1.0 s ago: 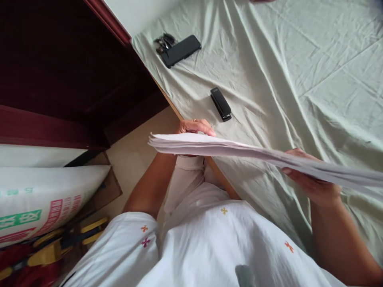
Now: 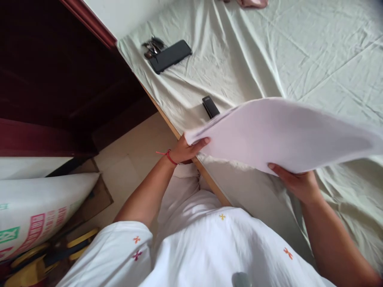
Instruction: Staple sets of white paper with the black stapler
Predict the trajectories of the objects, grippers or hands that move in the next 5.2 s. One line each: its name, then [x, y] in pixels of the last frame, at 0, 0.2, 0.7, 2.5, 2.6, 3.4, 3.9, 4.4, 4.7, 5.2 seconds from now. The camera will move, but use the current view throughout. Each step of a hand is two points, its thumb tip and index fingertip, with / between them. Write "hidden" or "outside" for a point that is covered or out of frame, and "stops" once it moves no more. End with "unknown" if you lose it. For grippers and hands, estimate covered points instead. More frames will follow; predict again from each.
stack of white paper: [278, 136] [268, 135] [256, 170] [262, 162] [262, 162] [265, 153] [263, 153] [278, 138] [289, 127] [263, 142]
black stapler: [211, 107] [211, 107] [211, 107] [212, 110] [212, 110] [211, 109] [212, 109] [212, 109] [210, 112] [202, 103]
left hand: [208, 138]/[203, 129] [212, 146]/[212, 135] unknown
right hand: [270, 166]/[272, 162] [277, 172]/[280, 170] [290, 177]/[275, 163] [276, 136]/[278, 139] [276, 135]/[278, 138] [281, 131]/[284, 134] [281, 131]/[284, 135] unknown

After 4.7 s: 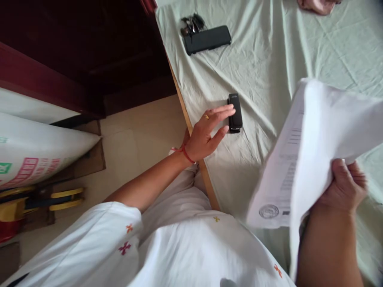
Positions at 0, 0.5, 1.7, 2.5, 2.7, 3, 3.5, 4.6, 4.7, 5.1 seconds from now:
stack of white paper: [311, 155] [279, 162] [280, 160] [275, 160] [275, 160] [276, 159] [276, 161] [272, 161] stops
black stapler: [235, 112] [229, 100] stops
left hand: [229, 129]/[239, 116] [245, 148]/[235, 153] [228, 133]/[230, 143] [228, 131]/[226, 145] [230, 134]/[228, 144] [228, 133]/[230, 142] [230, 133]/[231, 143] [232, 136]/[234, 140] stops
right hand: [330, 159]/[333, 153] [299, 161]/[305, 154] [300, 160]/[304, 156] [301, 158]/[307, 157] [302, 158]/[308, 157] [306, 157]/[314, 157] [305, 158]/[312, 157] [309, 156]/[315, 156] stops

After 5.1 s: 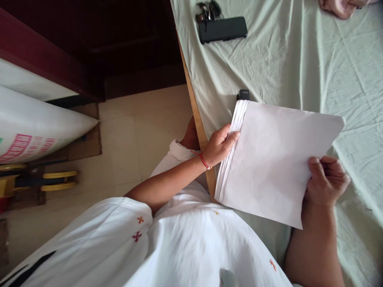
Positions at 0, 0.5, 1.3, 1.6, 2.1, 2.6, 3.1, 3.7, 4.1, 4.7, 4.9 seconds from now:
left hand: [241, 133]/[241, 136] [244, 134]/[240, 136] [242, 133]/[241, 130] [242, 133]/[241, 130] [240, 133]/[241, 127] [237, 129]/[241, 132] [233, 129]/[235, 135] [238, 130]/[245, 129] [237, 129]/[242, 135] [239, 131]/[245, 133] [240, 131]/[242, 138]
right hand: [310, 159]/[314, 159] [308, 158]/[312, 160] [306, 155]/[316, 146] [299, 158]/[307, 151] [300, 159]/[309, 145] [299, 160]/[305, 156] stops

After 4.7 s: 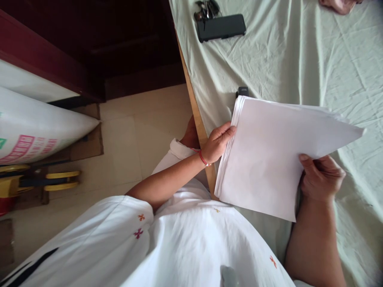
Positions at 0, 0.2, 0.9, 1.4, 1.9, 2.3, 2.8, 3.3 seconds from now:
stack of white paper: [274, 155] [275, 158] [278, 159] [273, 158] [270, 159] [271, 160] [263, 139] [287, 110]
left hand: [238, 127]/[245, 130] [238, 128]/[241, 135] [238, 128]/[239, 135] [240, 127]/[235, 138] [241, 128]/[233, 139] [245, 133]/[241, 133] [238, 122]/[232, 114] [232, 112]/[226, 102]
right hand: [298, 156]/[305, 152] [300, 156]/[306, 152] [302, 155]/[306, 158] [299, 153]/[307, 152] [295, 154]/[301, 154] [294, 154]/[299, 154] [286, 162]/[306, 142] [292, 179]/[288, 174]

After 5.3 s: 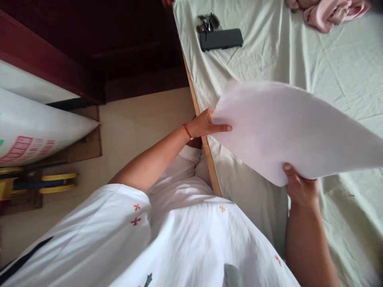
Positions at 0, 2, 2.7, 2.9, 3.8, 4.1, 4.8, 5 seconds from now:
stack of white paper: [287, 132] [265, 172] [267, 166] [267, 166] [274, 168] [289, 159] [268, 153] [271, 154]
black stapler: [242, 97] [242, 97] [242, 106] [242, 106] [243, 108] [244, 97] stops
left hand: [232, 134]/[230, 126] [239, 142]/[240, 138] [233, 123]/[236, 113] [235, 119]/[239, 109] [235, 119]/[251, 110] [234, 123]/[238, 121] [238, 139]/[221, 146] [234, 136]/[225, 144]

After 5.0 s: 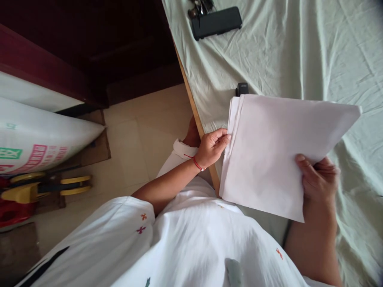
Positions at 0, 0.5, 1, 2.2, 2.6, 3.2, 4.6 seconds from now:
left hand: [234, 136]/[225, 145] [230, 131]/[221, 140] [228, 131]/[226, 128] [227, 129]/[224, 137] [232, 132]/[223, 140] [234, 135]/[223, 140] [231, 135]/[222, 138]
right hand: [296, 157]/[300, 153] [300, 154]/[304, 161] [304, 155]/[307, 158] [302, 153]/[307, 165] [299, 153]/[302, 157] [299, 155]/[302, 155] [304, 154]/[307, 156]

